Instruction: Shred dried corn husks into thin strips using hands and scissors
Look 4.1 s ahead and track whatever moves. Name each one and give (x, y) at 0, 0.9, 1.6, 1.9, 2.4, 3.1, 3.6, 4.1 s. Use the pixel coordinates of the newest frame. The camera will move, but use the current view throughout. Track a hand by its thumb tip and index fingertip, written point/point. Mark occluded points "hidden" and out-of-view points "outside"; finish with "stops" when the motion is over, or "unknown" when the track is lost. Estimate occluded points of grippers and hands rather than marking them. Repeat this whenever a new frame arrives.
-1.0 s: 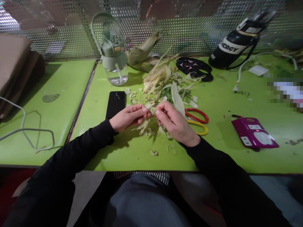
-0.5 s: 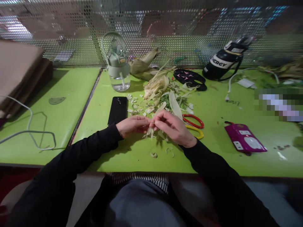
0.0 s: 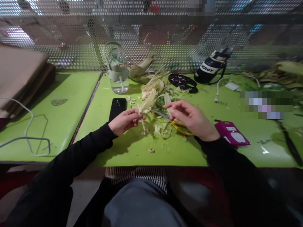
pale corn husk bundle: (144, 110) (132, 92) (130, 93) (130, 93) (130, 92) (127, 93) (121, 96) (122, 96)
scissors with red and yellow handles: (176, 124) (186, 126) (159, 130) (159, 129) stops
left hand: (143, 116)/(139, 115) (137, 103)/(133, 106) (138, 105)/(132, 106) (138, 105)/(133, 106) (137, 105)/(133, 106) (133, 101)/(130, 104) (134, 102)/(134, 102) (136, 104)/(135, 105)
right hand: (170, 114)/(171, 116) (183, 132)/(183, 132) (158, 132)/(155, 137) (157, 130)/(154, 137) (157, 125)/(153, 136) (160, 130)/(152, 139) (157, 130)/(151, 139) (158, 129)/(153, 139)

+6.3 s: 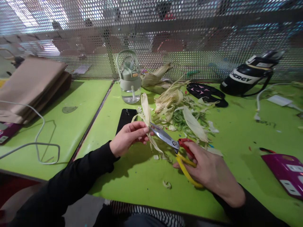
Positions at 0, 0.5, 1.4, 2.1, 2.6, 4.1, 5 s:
pale corn husk bundle: (147, 119) (149, 121) (152, 122) (162, 125) (168, 122) (179, 134) (168, 136)
scissors with red and yellow handles: (179, 149) (180, 149) (194, 141) (191, 158) stops
left hand: (151, 129)/(147, 130) (151, 128)/(149, 130) (154, 134)/(150, 133) (166, 141)/(163, 143) (171, 131)/(164, 135) (171, 143)/(162, 145) (157, 144)/(154, 153)
right hand: (176, 159)/(178, 146) (178, 156)/(180, 144) (193, 153)/(192, 144) (165, 133)/(160, 132) (170, 127)/(170, 130) (169, 147)/(164, 146) (177, 131)/(180, 130)

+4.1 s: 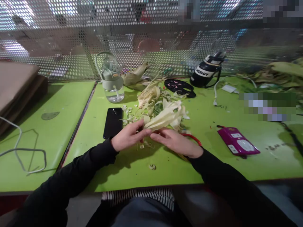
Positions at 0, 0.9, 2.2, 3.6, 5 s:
pale corn husk bundle: (157, 122) (148, 125) hidden (145, 121) (142, 125)
scissors with red and yellow handles: (187, 139) (187, 139) (175, 141) (171, 139) (175, 138)
left hand: (151, 130)/(145, 134) (141, 134)/(139, 142) unknown
right hand: (150, 134)/(147, 135) (153, 119)/(156, 118) (192, 147)/(181, 138) (167, 154)/(167, 137) (169, 145)/(178, 145)

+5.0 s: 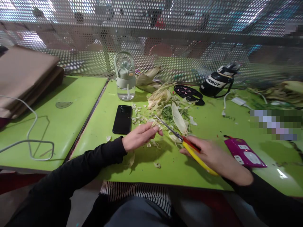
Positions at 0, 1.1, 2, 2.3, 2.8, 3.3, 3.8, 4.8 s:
pale corn husk bundle: (154, 125) (153, 119) (155, 120) (155, 118) (154, 123) stops
scissors with red and yellow handles: (185, 141) (190, 136) stops
left hand: (159, 126)/(161, 134) (152, 120)/(151, 122) (157, 129)/(154, 126) (154, 126)/(150, 124) (157, 129)/(152, 125) (155, 129)/(149, 124) (158, 135)/(155, 130) (156, 129)/(151, 123)
right hand: (177, 147)/(185, 149) (152, 126)/(154, 129) (155, 123)/(155, 123) (158, 121)/(158, 122) (156, 124)/(154, 125) (165, 117)/(171, 112) (157, 123)/(161, 120) (155, 123)/(154, 123)

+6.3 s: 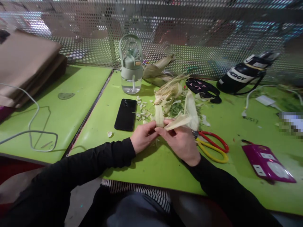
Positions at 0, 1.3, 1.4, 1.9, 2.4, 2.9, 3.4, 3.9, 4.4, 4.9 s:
pale corn husk bundle: (163, 124) (170, 128) (170, 128) (155, 132) (163, 126) (166, 123) (170, 121) (161, 121) (153, 119) (158, 119)
left hand: (164, 132)/(162, 129) (168, 133)/(165, 135) (168, 134)/(166, 135) (166, 126)/(171, 134) (165, 127)/(169, 136) (169, 132)/(169, 139) (169, 135)/(165, 138) (164, 124)/(163, 131) (152, 119)/(157, 123) (159, 123)/(161, 124)
right hand: (159, 128)/(162, 127) (168, 124)/(161, 130) (166, 126)/(158, 130) (165, 121)/(169, 132) (165, 123)/(162, 123) (162, 124)/(160, 124) (166, 121)/(163, 123) (166, 120)/(166, 122) (165, 120)/(166, 130) (164, 121)/(164, 127)

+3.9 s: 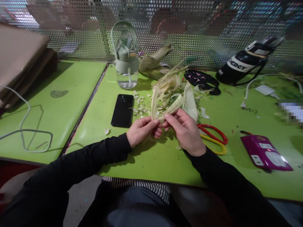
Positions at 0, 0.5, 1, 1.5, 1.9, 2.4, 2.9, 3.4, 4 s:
pale corn husk bundle: (159, 115) (150, 113) (156, 113) (157, 115) (154, 117) (154, 117) (151, 121) (159, 122) (158, 119)
left hand: (161, 119)/(161, 125) (150, 114)/(155, 117) (156, 118)/(159, 119) (158, 121)/(157, 120) (156, 116)/(153, 119) (158, 115)/(153, 118) (164, 125)/(160, 126) (159, 118)/(156, 118) (155, 118)/(153, 118)
right hand: (164, 114)/(164, 116) (162, 115)/(164, 124) (162, 116)/(162, 121) (161, 118)/(164, 118) (157, 127)/(158, 128) (158, 131)/(156, 133) (152, 128)/(150, 119) (160, 126)/(159, 127) (160, 123)/(161, 125)

